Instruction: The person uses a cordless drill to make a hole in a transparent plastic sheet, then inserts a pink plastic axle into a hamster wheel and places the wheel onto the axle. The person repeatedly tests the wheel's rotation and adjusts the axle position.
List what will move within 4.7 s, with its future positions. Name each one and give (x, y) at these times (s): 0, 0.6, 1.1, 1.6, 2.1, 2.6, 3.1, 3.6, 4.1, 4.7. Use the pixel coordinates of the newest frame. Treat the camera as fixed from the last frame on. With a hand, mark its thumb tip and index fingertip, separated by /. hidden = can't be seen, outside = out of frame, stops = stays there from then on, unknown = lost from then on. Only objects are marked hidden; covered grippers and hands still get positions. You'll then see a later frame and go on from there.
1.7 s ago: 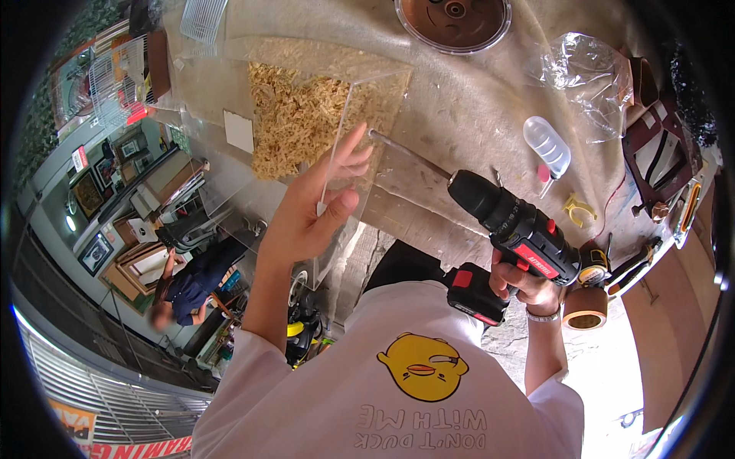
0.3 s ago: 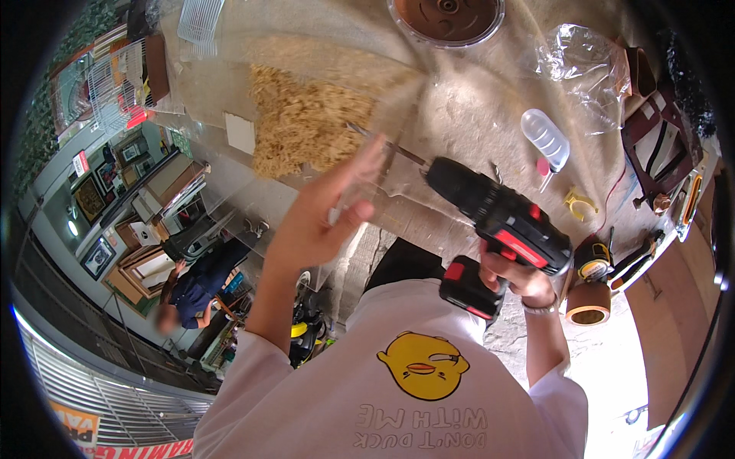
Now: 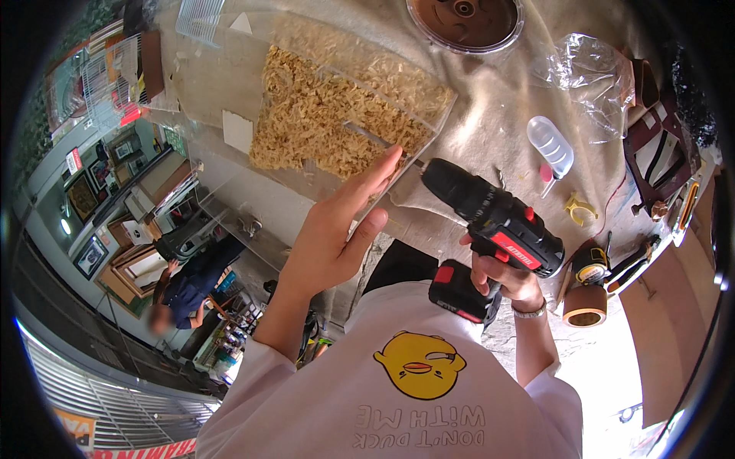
black and red cordless drill: (496, 226) (498, 248) (514, 277) (527, 288) (547, 284) (541, 235) (539, 238) (640, 177) (622, 119) (626, 167)
small round pink cap: (547, 172) (547, 172) (547, 172) (547, 172) (547, 172) (548, 174) (549, 176) (551, 178) (499, 102) (498, 268)
clear plastic box with wood shavings: (316, 138) (308, 128) (309, 131) (310, 125) (316, 114) (318, 108) stops
left hand: (393, 216)/(387, 150) (380, 203)/(370, 142) (378, 199)/(363, 138) (378, 195)/(367, 136) (366, 167)/(351, 111) (366, 174)/(367, 105) (309, 158)/(355, 120) (522, 196)/(527, 172) (501, 109)/(502, 98) (494, 278)/(497, 266)
right hand: (480, 262)/(467, 238) (480, 277)/(467, 250) (487, 299)/(487, 283) (504, 309)/(498, 294) (539, 311)/(580, 270) (537, 254)/(568, 215) (525, 254)/(559, 218) (612, 213)/(631, 162) (567, 110)/(579, 96) (512, 351)/(531, 346)

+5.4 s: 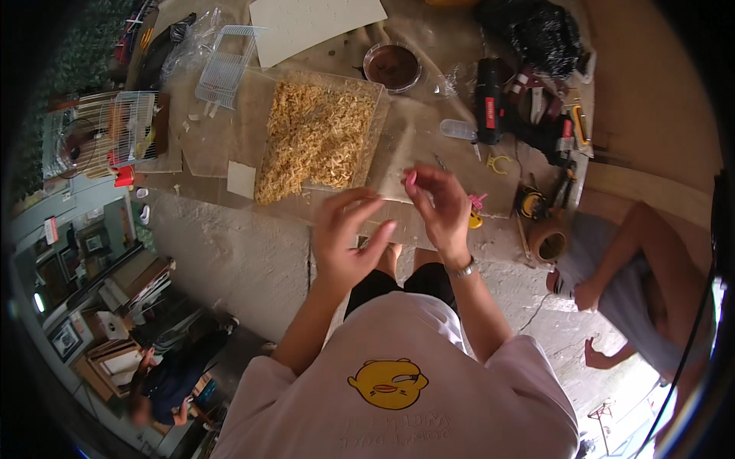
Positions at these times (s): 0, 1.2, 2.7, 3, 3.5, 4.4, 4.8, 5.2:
pink plastic axle: (475, 202) (475, 202) (475, 202) (481, 195) (392, 137) (380, 135) (383, 138) (387, 138)
small round pink cap: (410, 177) hidden (419, 140) stops
left hand: (384, 222)/(375, 199) (380, 158)/(370, 131) (296, 145)/(298, 138) (309, 158)/(310, 156) (373, 159)/(357, 130) (388, 172)/(369, 141) (396, 175)/(374, 141) (344, 154)/(346, 145)
right hand: (407, 188)/(413, 167) (378, 154)/(378, 136) (476, 188)/(491, 179) (476, 203)/(488, 197) (391, 148)/(393, 133) (383, 145)/(390, 133) (394, 149)/(402, 136) (394, 151)/(401, 138)

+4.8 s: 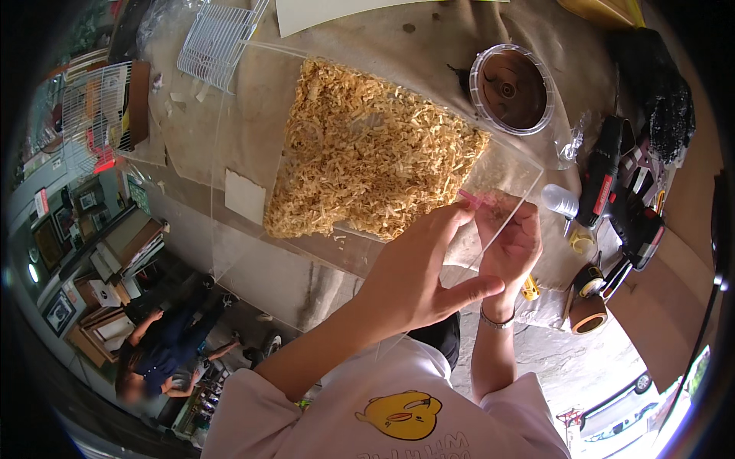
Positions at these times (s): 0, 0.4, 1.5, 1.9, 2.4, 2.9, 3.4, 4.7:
brown and clear hamster wheel: (510, 90) (510, 90) (529, 94) (517, 84) (533, 218) (433, 201) (459, 187) (463, 193)
pink plastic axle: (477, 200) (480, 199) (574, 276) (581, 278) (518, 235) (488, 205) (484, 203) (481, 203)
left hand: (496, 287)/(469, 211) (425, 231)/(429, 214) (502, 114)/(502, 93) (488, 111)/(494, 99) (397, 380)/(365, 309) (407, 235)/(408, 233) (424, 222)/(427, 221) (426, 230)/(422, 229)
right hand: (482, 212)/(498, 197) (482, 216)/(493, 195) (575, 279)/(575, 272) (582, 281)/(581, 274) (522, 241)/(520, 232) (487, 213)/(488, 201) (480, 213)/(484, 201) (478, 213)/(479, 202)

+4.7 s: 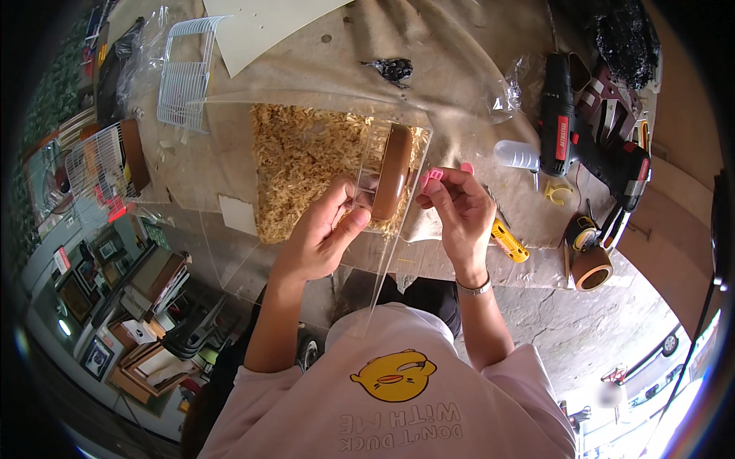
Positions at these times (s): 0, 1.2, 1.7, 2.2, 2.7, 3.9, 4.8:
brown and clear hamster wheel: (387, 172) (374, 169) (376, 170) (372, 167) (375, 168) (389, 170) (399, 176)
left hand: (367, 211)/(367, 211) (346, 194)/(352, 186) (357, 208)/(359, 201) (344, 199)/(353, 179) (351, 210)/(361, 185) (385, 181)/(394, 164) (393, 171)/(404, 167)
right hand: (429, 186)/(430, 176) (420, 184)/(422, 173) (424, 180)/(420, 172) (421, 180)/(417, 169) (419, 181)/(416, 170) (418, 176)/(420, 171) (428, 180)/(426, 178)

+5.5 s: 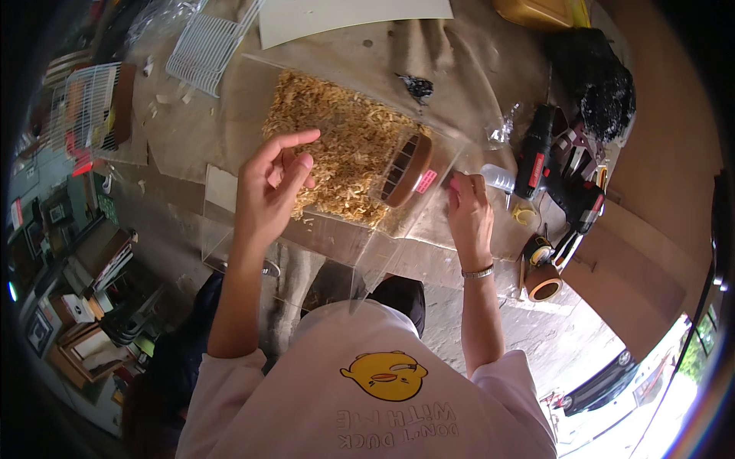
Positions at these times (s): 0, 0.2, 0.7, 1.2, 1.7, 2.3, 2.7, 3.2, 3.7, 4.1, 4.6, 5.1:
small round pink cap: (452, 181) (435, 191) (356, 238) (343, 167) (368, 156) hidden hidden hidden hidden hidden hidden hidden
left hand: (312, 158)/(313, 135) (324, 228)/(330, 210) (354, 252)/(356, 219) (336, 165)/(340, 157) (371, 165)/(365, 154) (400, 179)/(403, 162) (407, 180)/(406, 162) (404, 181)/(404, 166) (404, 182)/(405, 167) (399, 185)/(407, 170) (403, 181)/(404, 174) (388, 188)/(402, 175)
right hand: (454, 190)/(457, 177) (466, 212)/(477, 213) (358, 256)/(366, 253) (464, 196)/(460, 196) (432, 190)/(431, 178) (437, 191)/(439, 181) (437, 193)/(440, 186) (438, 194)/(440, 188) (439, 194)/(441, 190) (438, 191)/(439, 190) (431, 190)/(437, 188) (427, 191)/(425, 182)

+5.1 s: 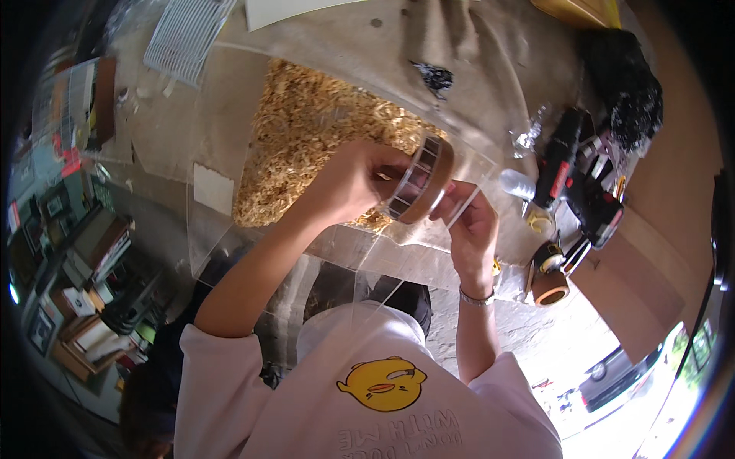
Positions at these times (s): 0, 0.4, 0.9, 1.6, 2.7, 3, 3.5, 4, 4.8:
brown and clear hamster wheel: (421, 180) (415, 178) (418, 180) (418, 180) (418, 180) (418, 180) (418, 180) (416, 170) (409, 169)
pink plastic axle: (441, 195) (440, 188) (442, 193) (442, 193) hidden hidden hidden (440, 182) (430, 176)
left hand: (397, 191)/(412, 176) (392, 165)/(403, 166) (360, 184)/(395, 141) (359, 244)/(398, 224) (305, 280)/(301, 258) (294, 278)/(285, 251) (304, 263)/(303, 235) (396, 164)/(406, 155) (400, 176)/(414, 159)
right hand: (442, 198)/(439, 187) (430, 191)/(430, 188) (461, 221)/(458, 209) (456, 265)/(452, 250) (399, 224)/(440, 157) (399, 231)/(445, 167) (396, 232)/(444, 164) (444, 191)/(437, 180) (438, 185)/(433, 180)

